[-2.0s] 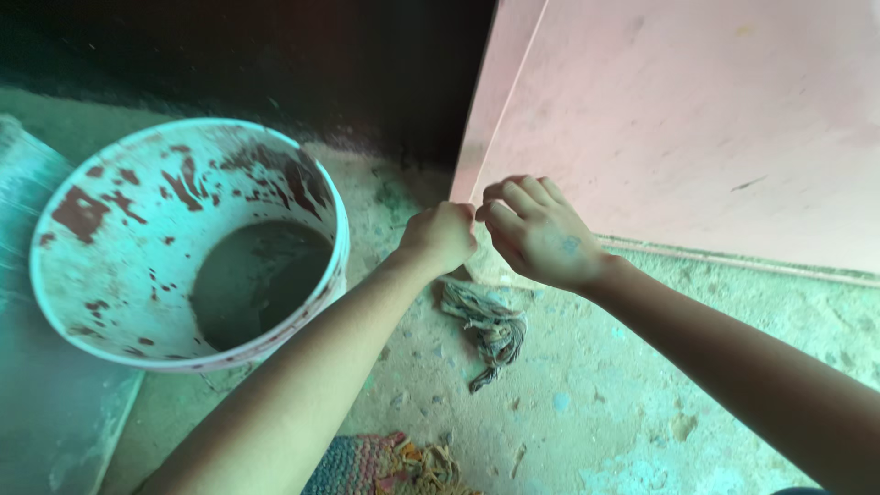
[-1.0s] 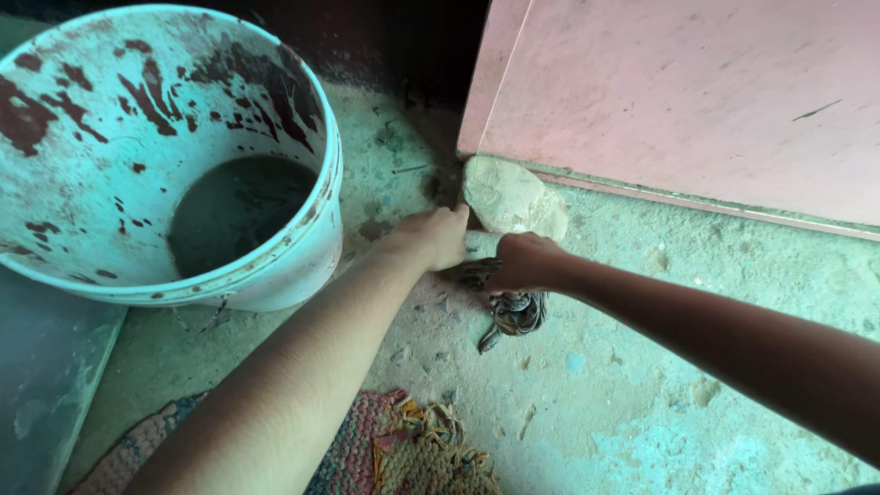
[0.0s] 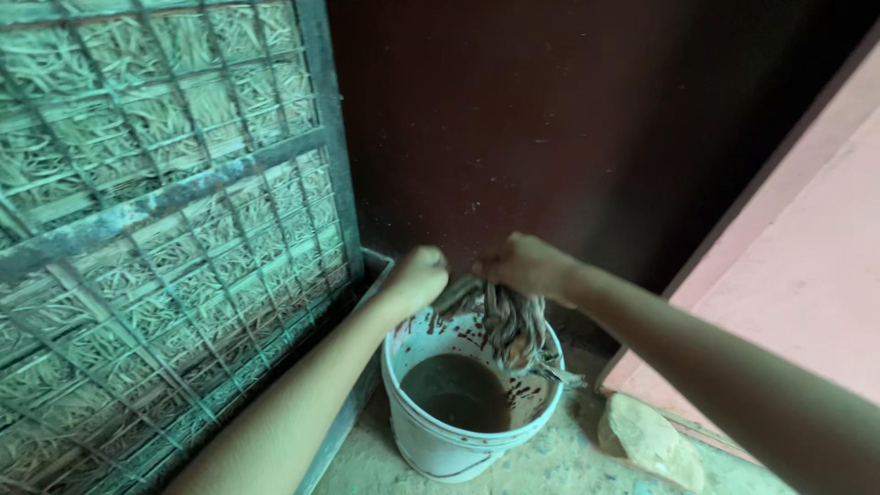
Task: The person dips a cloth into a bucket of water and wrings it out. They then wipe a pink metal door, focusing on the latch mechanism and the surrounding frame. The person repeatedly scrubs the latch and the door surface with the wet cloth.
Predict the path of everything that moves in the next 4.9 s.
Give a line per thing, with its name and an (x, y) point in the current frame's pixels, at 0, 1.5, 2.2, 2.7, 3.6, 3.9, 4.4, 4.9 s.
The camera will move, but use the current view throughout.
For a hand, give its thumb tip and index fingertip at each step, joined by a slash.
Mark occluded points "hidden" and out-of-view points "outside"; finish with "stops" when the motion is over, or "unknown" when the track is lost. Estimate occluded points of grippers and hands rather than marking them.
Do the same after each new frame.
grey patterned cloth rag: (506, 319) (429, 316) (432, 352) (435, 208) (440, 304) (442, 267) (421, 307) (465, 293)
left hand: (436, 274)/(445, 276) (415, 317)/(417, 314) (423, 310)/(424, 305) (482, 280)/(488, 287) (437, 301)/(414, 270) (492, 308)/(458, 263) (467, 301)/(474, 289) (460, 292)/(460, 282)
right hand: (476, 270)/(477, 275) (430, 292)/(421, 293) (430, 357)/(423, 360) (457, 107)/(446, 125) (466, 318)/(461, 285) (450, 270)/(448, 235) (472, 293)/(427, 248) (470, 310)/(466, 300)

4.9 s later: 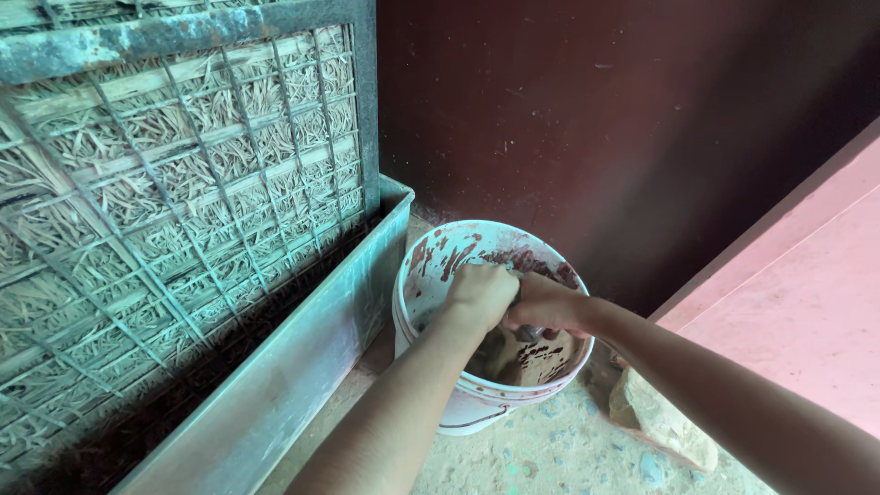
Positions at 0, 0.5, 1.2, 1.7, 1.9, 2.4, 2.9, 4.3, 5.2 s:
grey patterned cloth rag: (520, 309) (518, 310) (493, 294) (514, 305) (521, 308) (517, 297) (637, 180) hidden hidden
left hand: (497, 302)/(498, 291) (491, 287)/(503, 269) (474, 307)/(474, 297) (495, 292)/(502, 277) (500, 287)/(506, 272) (496, 281)/(505, 257) (662, 186)/(653, 181) unknown
right hand: (511, 325)/(505, 312) (504, 317)/(505, 304) (503, 306)/(494, 277) (516, 320)/(528, 311) (518, 313)/(530, 305) (509, 298)/(509, 290) (677, 144)/(652, 169) unknown

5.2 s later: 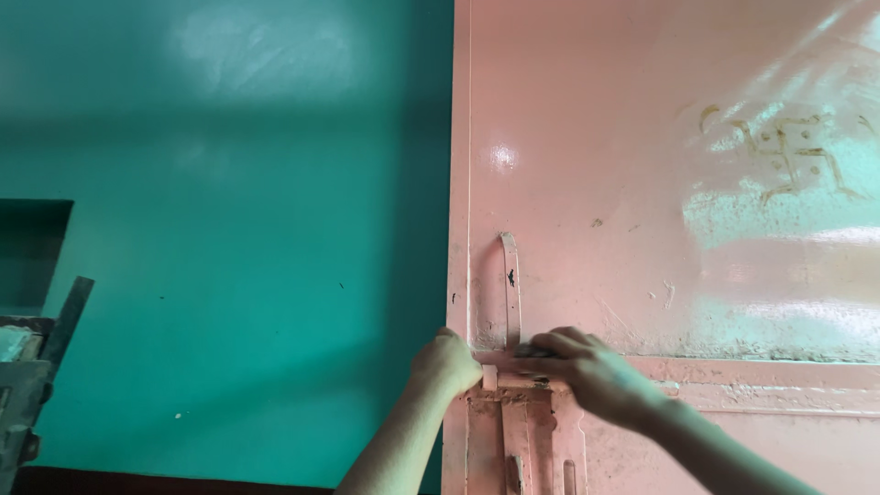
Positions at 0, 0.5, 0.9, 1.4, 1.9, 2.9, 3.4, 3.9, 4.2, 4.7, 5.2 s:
grey patterned cloth rag: (533, 353) (487, 283) (483, 348) (501, 351) (528, 268) (554, 261) (524, 265) (522, 322) (556, 297) (563, 353) (525, 338)
left hand: (465, 367)/(438, 339) (463, 353)/(428, 324) (472, 365)/(434, 340) (476, 353)/(435, 334) (456, 339)/(441, 313) (461, 335)/(433, 319) (456, 335)/(430, 319) (462, 344)/(424, 322) (453, 340)/(427, 320) (441, 340)/(424, 318) (466, 352)/(474, 324)
right hand: (562, 368)/(511, 359) (499, 294)/(483, 265) (503, 345)/(478, 346) (522, 349)/(496, 343) (528, 266)/(537, 238) (565, 259)/(598, 231) (524, 261)/(551, 248) (544, 336)/(541, 302) (579, 292)/(560, 248) (576, 350)/(551, 330) (543, 349)/(530, 318)

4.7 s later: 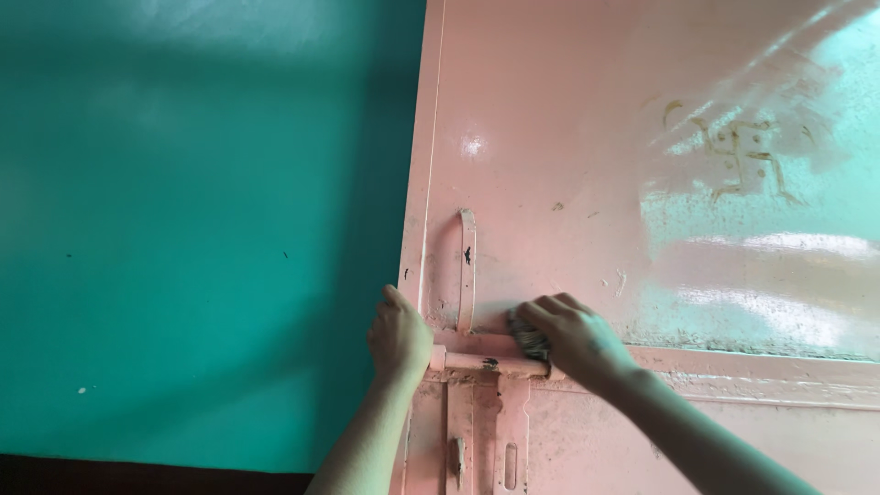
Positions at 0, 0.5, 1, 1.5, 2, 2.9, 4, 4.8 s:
grey patterned cloth rag: (529, 334) (492, 319) (550, 467) (544, 451) (536, 438) (500, 455) (395, 327) (423, 345)
pink sliding latch bolt with hasp: (514, 367) (514, 367) (495, 388) (504, 359) (486, 363) (446, 376) (425, 353) (425, 353)
left hand: (407, 318)/(390, 296) (432, 331)/(442, 303) (429, 333)/(431, 312) (418, 342)/(423, 309) (411, 352)/(399, 307) (392, 404)/(401, 352) (346, 376)/(339, 340) (372, 359)/(380, 318)
right hand: (542, 332)/(519, 311) (509, 330)/(498, 299) (504, 402)/(526, 401) (510, 390)/(525, 394) (500, 380)/(500, 395) (444, 410)/(472, 400) (367, 345)/(355, 297) (408, 382)/(387, 329)

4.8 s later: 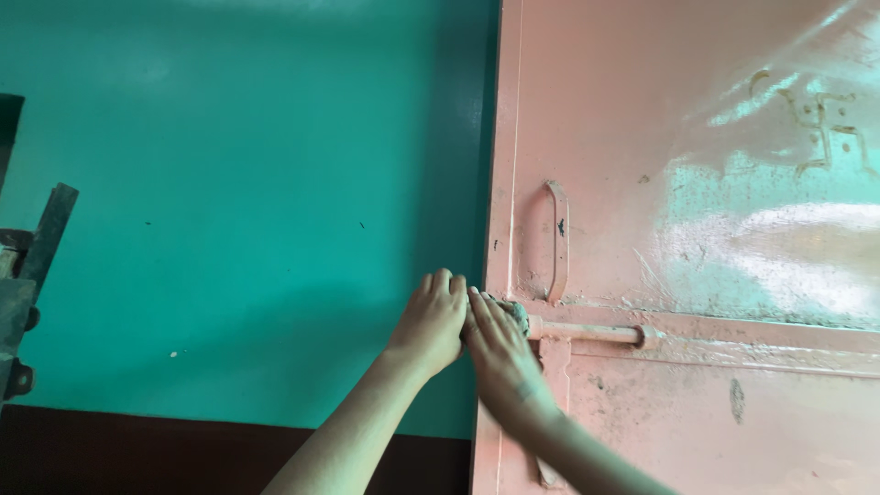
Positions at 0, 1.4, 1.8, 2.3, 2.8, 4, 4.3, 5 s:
grey patterned cloth rag: (506, 319) (456, 275) (524, 298) (524, 308) (540, 325) (537, 398) (539, 371) (539, 383)
left hand: (447, 328)/(457, 288) (418, 297)/(413, 266) (473, 327)/(475, 303) (468, 321)/(467, 314) (473, 322)/(471, 312) (451, 337)/(462, 308) (449, 342)/(461, 315) (449, 349)/(462, 320)
right hand: (488, 355)/(470, 300) (468, 294)/(479, 269) (560, 327)/(513, 295) (524, 337)/(503, 298) (547, 352)/(522, 319) (542, 429)/(532, 397) (536, 394)/(535, 372) (529, 397)/(529, 366)

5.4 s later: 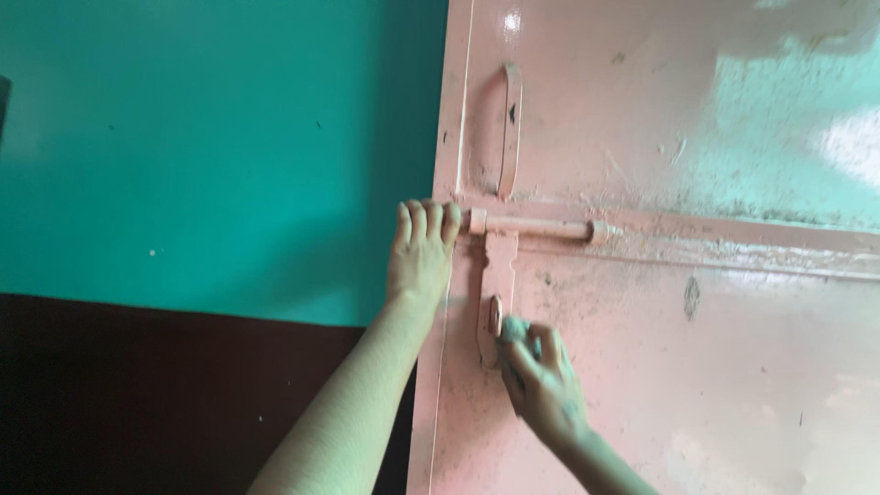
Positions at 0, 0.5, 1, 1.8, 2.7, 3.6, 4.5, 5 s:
grey patterned cloth rag: (516, 341) (518, 278) (514, 278) (464, 299) (469, 297) (472, 331) (490, 332) (437, 259)
left hand: (437, 239)/(444, 199) (443, 233)/(453, 189) (449, 238)/(463, 186) (431, 254)/(462, 204) (437, 243)/(467, 195) (434, 244)/(471, 191) (446, 326)/(409, 275) (423, 317)/(412, 279)
right hand: (505, 356)/(505, 331) (510, 288)/(508, 268) (504, 277)/(515, 244) (461, 315)/(469, 277) (473, 347)/(468, 305) (501, 368)/(482, 345) (517, 356)/(499, 340) (450, 278)/(444, 262)

